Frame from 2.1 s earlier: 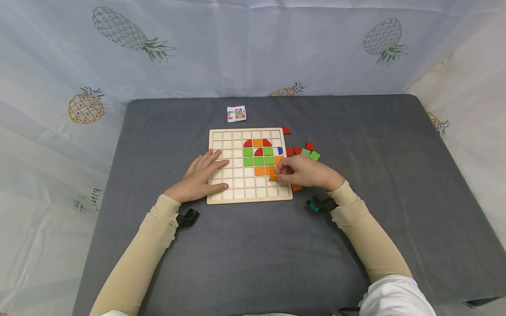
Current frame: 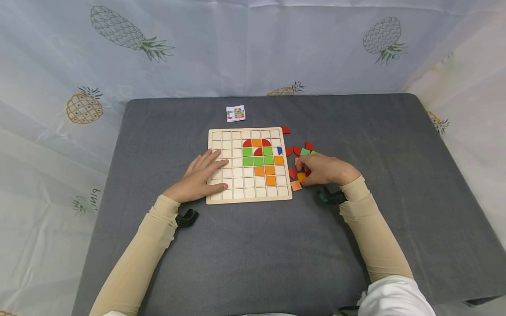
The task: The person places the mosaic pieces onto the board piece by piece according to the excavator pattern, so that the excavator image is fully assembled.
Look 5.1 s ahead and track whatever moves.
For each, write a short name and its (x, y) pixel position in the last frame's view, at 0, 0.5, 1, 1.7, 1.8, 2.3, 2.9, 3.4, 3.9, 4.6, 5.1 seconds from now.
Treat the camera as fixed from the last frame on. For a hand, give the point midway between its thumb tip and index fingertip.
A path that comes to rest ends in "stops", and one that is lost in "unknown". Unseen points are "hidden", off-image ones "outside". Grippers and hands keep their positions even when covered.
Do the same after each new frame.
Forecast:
orange square tile: (302, 176) (298, 168) (275, 168) (261, 179) stops
right hand: (302, 178) (296, 171) (274, 172) (259, 183) (259, 183) (257, 182) (260, 183) (260, 185) (276, 164) (311, 144) (307, 148)

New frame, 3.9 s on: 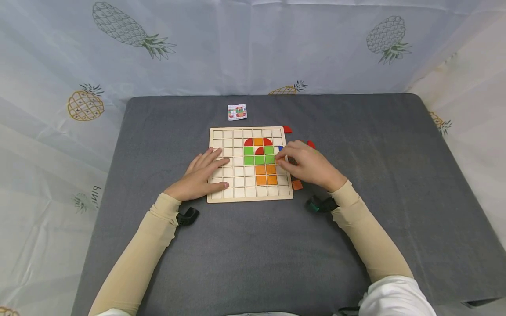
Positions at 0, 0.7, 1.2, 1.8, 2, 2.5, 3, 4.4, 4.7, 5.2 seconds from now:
red quarter-circle tile: (311, 144) (311, 145) (307, 147) (306, 148) (307, 147) (285, 161) (281, 169) stops
right hand: (277, 164) (313, 144) (309, 148) (305, 151) (305, 151) (285, 162) (281, 169) (299, 147) (303, 150) (299, 146)

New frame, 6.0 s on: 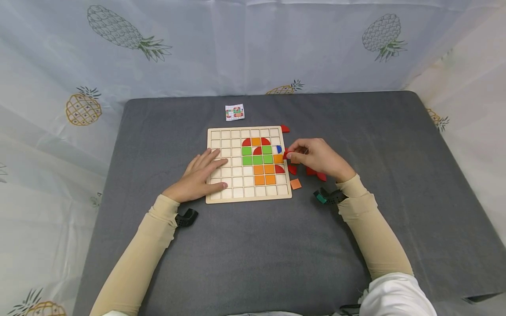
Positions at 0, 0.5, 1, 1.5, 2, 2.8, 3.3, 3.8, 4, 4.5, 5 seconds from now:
red quarter-circle tile: (286, 155) (282, 177) stops
red quarter-circle tile: (289, 151) (289, 151) (289, 151) (289, 151) (289, 151) (289, 151) (290, 151) (291, 151) (292, 150) (285, 148) (279, 145)
right hand: (289, 157) (285, 177) (285, 178) (284, 176) (296, 147) (292, 151) (288, 152) (289, 153) (290, 152) (284, 148) (277, 145)

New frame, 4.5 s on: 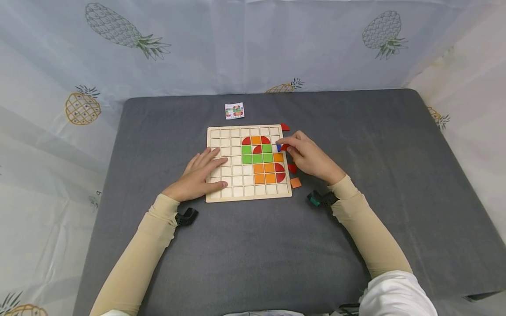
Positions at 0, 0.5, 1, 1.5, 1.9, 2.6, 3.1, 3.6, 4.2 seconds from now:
red quarter-circle tile: (285, 147) (279, 143) (266, 143) (256, 152) (249, 161) (246, 172) stops
right hand: (283, 146) (276, 143) (266, 147) (255, 151) (247, 164) (242, 170) (243, 173) (273, 151) (287, 129)

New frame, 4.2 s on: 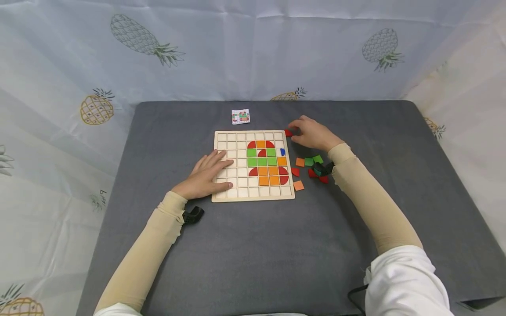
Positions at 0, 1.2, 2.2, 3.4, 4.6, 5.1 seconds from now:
red quarter-circle tile: (289, 133) (278, 131) (252, 180) stops
right hand: (291, 134) (278, 134) (254, 184) (247, 182) (273, 157) (302, 149)

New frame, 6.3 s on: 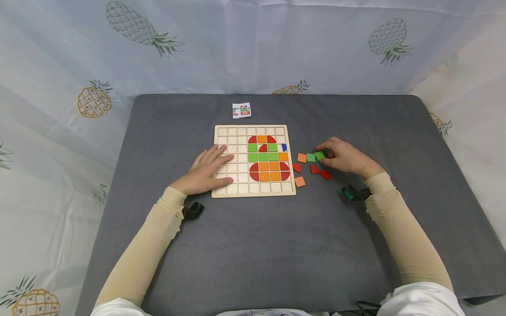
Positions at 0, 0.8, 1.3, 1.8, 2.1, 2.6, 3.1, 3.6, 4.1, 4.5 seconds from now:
light green square tile: (320, 155) (319, 156) (319, 153) (314, 149) (310, 147) stops
orange square tile: (302, 158) (302, 158) (302, 158) (302, 158) (302, 158) (302, 158) (300, 156) (286, 134) (256, 132) (242, 143)
right hand: (320, 155) (319, 157) (320, 155) (316, 149) (311, 147) (310, 153) (302, 157) (287, 136) (256, 135) (242, 145)

